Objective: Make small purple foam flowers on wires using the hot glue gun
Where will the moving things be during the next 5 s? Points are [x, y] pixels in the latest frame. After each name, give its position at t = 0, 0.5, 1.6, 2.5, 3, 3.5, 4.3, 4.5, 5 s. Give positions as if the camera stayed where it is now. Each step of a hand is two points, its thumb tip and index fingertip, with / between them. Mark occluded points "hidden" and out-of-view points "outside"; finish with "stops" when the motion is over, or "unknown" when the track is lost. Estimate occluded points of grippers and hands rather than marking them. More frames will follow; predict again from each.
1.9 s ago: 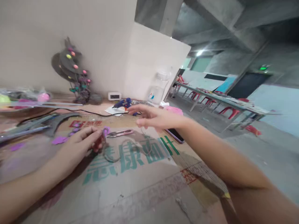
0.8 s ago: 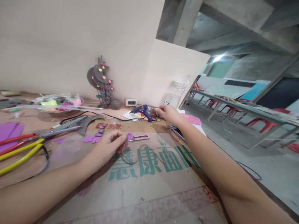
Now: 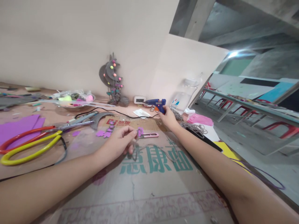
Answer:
blue hot glue gun: [157, 103] [165, 108] [165, 139] stops
right hand: [158, 112]/[159, 107] [158, 114]/[158, 113] [159, 145]/[163, 144] [158, 144]/[162, 143] [158, 144]/[162, 143] [158, 144]/[162, 144] [159, 144]/[165, 144] [159, 144]/[164, 144] [159, 143]/[163, 142]

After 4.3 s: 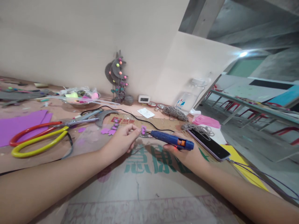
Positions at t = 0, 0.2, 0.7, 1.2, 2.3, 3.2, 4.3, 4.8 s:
blue hot glue gun: [173, 140] [173, 140] [173, 139] [187, 128] [157, 110] stops
purple foam flower on string: [143, 131] [143, 130] [143, 131] [144, 129] [147, 132] [148, 136] [144, 133] [146, 138]
left hand: [142, 128]/[140, 135] [143, 128]/[140, 135] [143, 128]/[141, 134] [143, 128]/[138, 135] [143, 131]/[141, 139] [145, 131]/[144, 137] [143, 132]/[141, 138] [143, 137]/[140, 142]
right hand: [165, 144]/[171, 145] [165, 144]/[170, 145] [165, 144]/[168, 143] [179, 131]/[174, 137] [163, 114]/[164, 118] [152, 134]/[153, 140] [155, 135]/[152, 130] [151, 139]/[148, 133]

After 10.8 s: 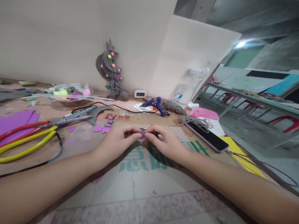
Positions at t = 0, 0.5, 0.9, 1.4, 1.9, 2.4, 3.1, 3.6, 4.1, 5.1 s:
purple foam flower on string: [143, 134] [141, 130] [139, 128] [140, 128] [139, 129] [140, 133] [136, 125] [138, 127] [140, 131] [139, 134]
small pink thread snips: hidden [147, 131] [146, 131] [153, 123] [160, 123] [162, 130] [146, 131] [147, 128] [147, 131] [147, 131]
left hand: [142, 134]/[144, 136] [139, 129]/[139, 132] [139, 127]/[136, 133] [138, 127]/[136, 133] [139, 127]/[136, 133] [139, 132]/[135, 137] [136, 124]/[134, 129] [136, 126]/[134, 130] [138, 129]/[135, 134] [139, 132]/[136, 137]
right hand: [146, 135]/[145, 138] [152, 129]/[152, 132] [151, 132]/[148, 127] [159, 123]/[153, 123] [156, 126]/[148, 118] [150, 130]/[150, 133] [153, 134]/[143, 124] [151, 131]/[145, 129] [152, 134]/[144, 126] [152, 134]/[145, 128]

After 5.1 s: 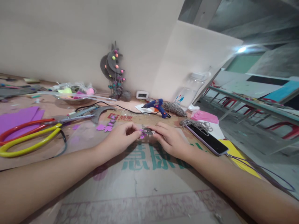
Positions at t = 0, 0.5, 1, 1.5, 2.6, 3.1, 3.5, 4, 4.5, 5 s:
small pink thread snips: [149, 131] [149, 132] [150, 131] [151, 128] [151, 130] [155, 125] [160, 128] [157, 134] [152, 130] [151, 131]
left hand: [141, 132]/[138, 137] [142, 131]/[138, 136] [142, 131]/[139, 137] [142, 129]/[139, 134] [144, 131]/[140, 135] [144, 129]/[141, 134] [144, 130]/[141, 135] [147, 137]/[147, 138] [145, 134]/[144, 136] [144, 135]/[143, 136]
right hand: [154, 134]/[147, 128] [155, 134]/[148, 129] [155, 133]/[147, 130] [158, 132]/[151, 125] [156, 133]/[150, 127] [159, 130]/[152, 123] [153, 133]/[151, 130] [151, 135]/[152, 140] [156, 135]/[152, 129] [156, 134]/[152, 130]

